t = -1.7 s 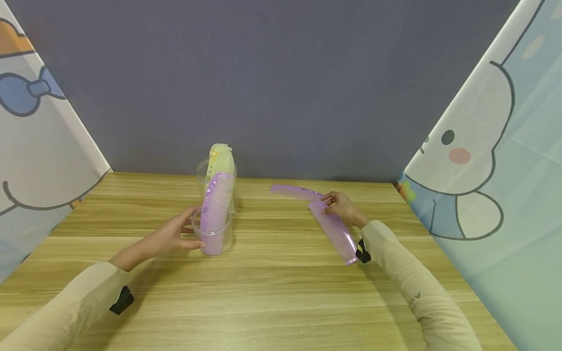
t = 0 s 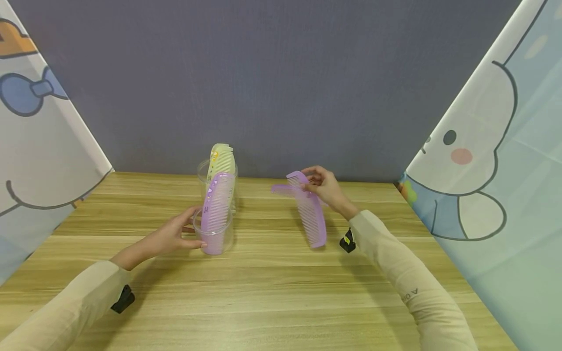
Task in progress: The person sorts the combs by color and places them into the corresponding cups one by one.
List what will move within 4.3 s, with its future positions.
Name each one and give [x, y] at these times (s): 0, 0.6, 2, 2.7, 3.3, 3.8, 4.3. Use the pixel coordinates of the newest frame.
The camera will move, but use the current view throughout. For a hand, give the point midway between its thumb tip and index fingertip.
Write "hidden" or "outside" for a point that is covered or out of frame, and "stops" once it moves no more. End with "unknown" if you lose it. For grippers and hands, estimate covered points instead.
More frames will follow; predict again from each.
translucent purple comb: [308, 209] [293, 209] [259, 176] [237, 171] [222, 192] [217, 203] [216, 210]
right hand: [302, 181] [287, 180] [260, 145] [242, 140] [226, 160] [221, 173] [218, 180]

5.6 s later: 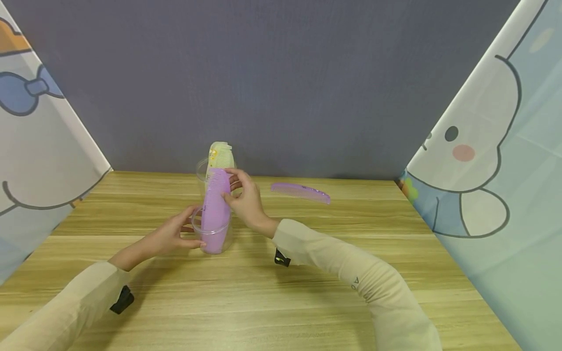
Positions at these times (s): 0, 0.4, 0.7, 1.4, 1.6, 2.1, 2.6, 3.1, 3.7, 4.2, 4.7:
right hand: [219, 182] [223, 184] [225, 186] [241, 188] [249, 189] [267, 191] [282, 190] [293, 187] [299, 187] stops

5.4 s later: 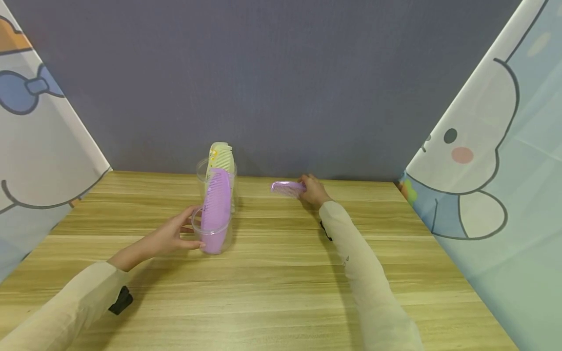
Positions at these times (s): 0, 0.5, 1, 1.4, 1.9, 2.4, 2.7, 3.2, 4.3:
translucent purple comb: [299, 190] [299, 190] [299, 190] [300, 192] [299, 192] [301, 187] [299, 183] [294, 183] [274, 180]
right hand: [298, 190] [299, 187] [299, 187] [298, 188] [295, 186] [300, 179] [301, 176] [297, 178] [278, 178]

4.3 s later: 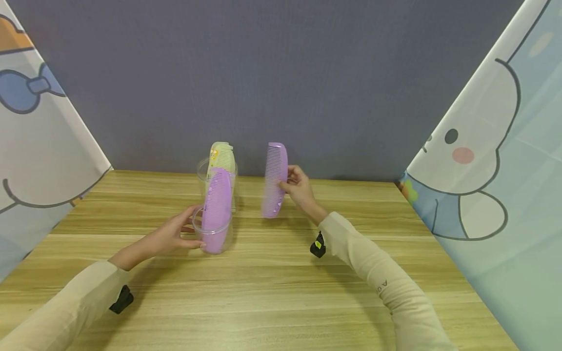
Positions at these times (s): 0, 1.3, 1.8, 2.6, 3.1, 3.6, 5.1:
translucent purple comb: [276, 180] [241, 167] [226, 179] [220, 193] [218, 200] [217, 206] hidden
right hand: [278, 177] [243, 165] [231, 176] [223, 189] [221, 195] [221, 194] unknown

